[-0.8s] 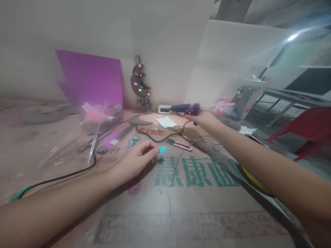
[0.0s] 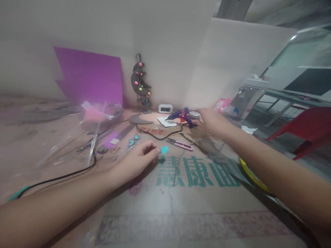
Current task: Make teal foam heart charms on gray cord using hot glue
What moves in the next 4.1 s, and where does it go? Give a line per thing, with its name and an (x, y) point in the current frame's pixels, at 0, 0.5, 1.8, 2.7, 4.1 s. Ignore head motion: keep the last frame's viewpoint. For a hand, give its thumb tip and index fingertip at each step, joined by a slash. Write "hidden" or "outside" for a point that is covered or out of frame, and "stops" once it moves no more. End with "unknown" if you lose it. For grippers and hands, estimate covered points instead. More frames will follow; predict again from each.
teal foam heart: (164, 149) (164, 150) (165, 151) (167, 154) (168, 159)
piece of gray cord: (177, 166) (175, 179) (185, 167) (185, 151) (174, 163)
left hand: (162, 148)/(156, 158) (161, 148)/(155, 159) (161, 150)/(155, 159) (162, 152)/(158, 160) (164, 158)/(162, 164)
right hand: (191, 121)/(191, 114) (175, 176)/(174, 175) (186, 160)/(186, 169) (189, 146)/(188, 149) (173, 175)/(174, 167)

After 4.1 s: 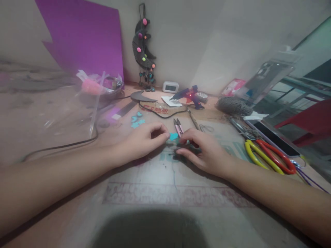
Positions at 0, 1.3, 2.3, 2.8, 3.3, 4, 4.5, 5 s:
teal foam heart: (173, 136) (173, 138) (173, 140) (174, 140) (174, 140) (175, 141) (176, 143) (177, 137)
left hand: (169, 135)/(166, 141) (169, 136)/(166, 141) (170, 138)/(167, 144) (170, 139)/(167, 144) (170, 138)/(167, 144) (169, 140)/(167, 145) (171, 141)/(168, 146) (172, 146)/(172, 146)
right hand: (177, 152)/(179, 145) (184, 144)/(179, 146) (179, 145)/(176, 143) (181, 144)/(177, 144) (182, 146)/(174, 146) (180, 144)/(175, 134) (181, 140)/(179, 145) (181, 134)/(181, 142)

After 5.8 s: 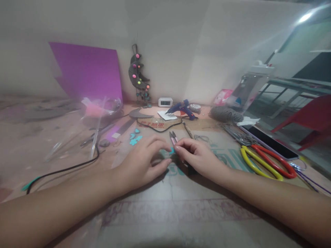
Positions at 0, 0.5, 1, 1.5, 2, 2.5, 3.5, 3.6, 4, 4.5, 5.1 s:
teal foam heart: (172, 150) (172, 151) (171, 152) (171, 151) (169, 152) (169, 152) (166, 145) (166, 145) (168, 147) (167, 146) (169, 149)
left hand: (169, 159)/(170, 152) (167, 156)/(170, 154) (167, 155)/(166, 155) (167, 155)/(167, 151) (170, 154)/(165, 160) (166, 155)/(165, 160) (165, 146)/(160, 154) (165, 147)/(160, 154) (165, 150)/(162, 155) (165, 148)/(162, 153) (165, 151)/(162, 156)

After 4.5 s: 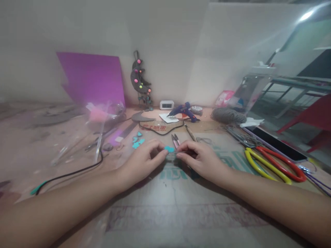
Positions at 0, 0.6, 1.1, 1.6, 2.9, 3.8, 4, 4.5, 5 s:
left hand: (167, 151)/(165, 156) (168, 154)/(165, 159) (168, 156)/(166, 161) (167, 151)/(164, 157) (171, 158)/(170, 161) (172, 161)/(171, 158) (172, 162)/(170, 159) (171, 161)/(166, 155) (168, 155)/(165, 160)
right hand: (177, 154)/(176, 155) (177, 150)/(178, 158) (178, 150)/(180, 159) (177, 152)/(179, 163) (175, 155)/(177, 159) (175, 157)/(175, 161) (174, 157)/(175, 161) (175, 154)/(176, 159) (175, 154)/(174, 158)

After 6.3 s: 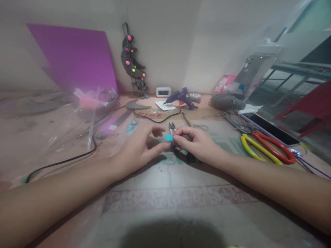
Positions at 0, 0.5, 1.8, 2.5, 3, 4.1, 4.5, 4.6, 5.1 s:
left hand: (166, 144)/(164, 135) (166, 145)/(166, 143) (165, 139)/(162, 144) (168, 144)/(163, 150) (167, 144)/(163, 151) (165, 138)/(161, 147) (164, 138)/(162, 147) (165, 139)/(162, 148) (167, 142)/(162, 150)
right hand: (172, 137)/(173, 143) (171, 141)/(171, 147) (171, 141)/(171, 146) (170, 141)/(172, 147) (170, 144)/(172, 147) (171, 141)/(171, 145) stops

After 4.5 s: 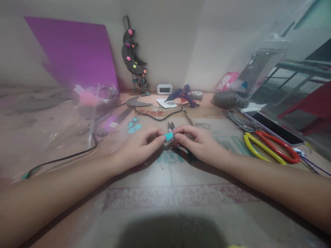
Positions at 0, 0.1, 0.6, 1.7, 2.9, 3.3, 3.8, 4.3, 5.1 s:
blue hot glue gun: (183, 94) (183, 94) (183, 94) (183, 94) (217, 117) (206, 130) (203, 133) stops
teal foam heart: (169, 136) (169, 137) (168, 138) (168, 134) (165, 129) (162, 128) stops
piece of gray cord: hidden hidden hidden (195, 139) (187, 138) (184, 136) (183, 140) stops
left hand: (166, 136)/(163, 145) (166, 137)/(163, 146) (169, 140)/(164, 148) (166, 137)/(159, 146) (164, 133)/(158, 141) (161, 131)/(156, 139) stops
right hand: (174, 135)/(171, 140) (174, 135)/(171, 140) (173, 137)/(173, 142) (196, 105)/(196, 95) (199, 125)/(199, 128) (194, 137)/(198, 137) (191, 141)/(193, 139) stops

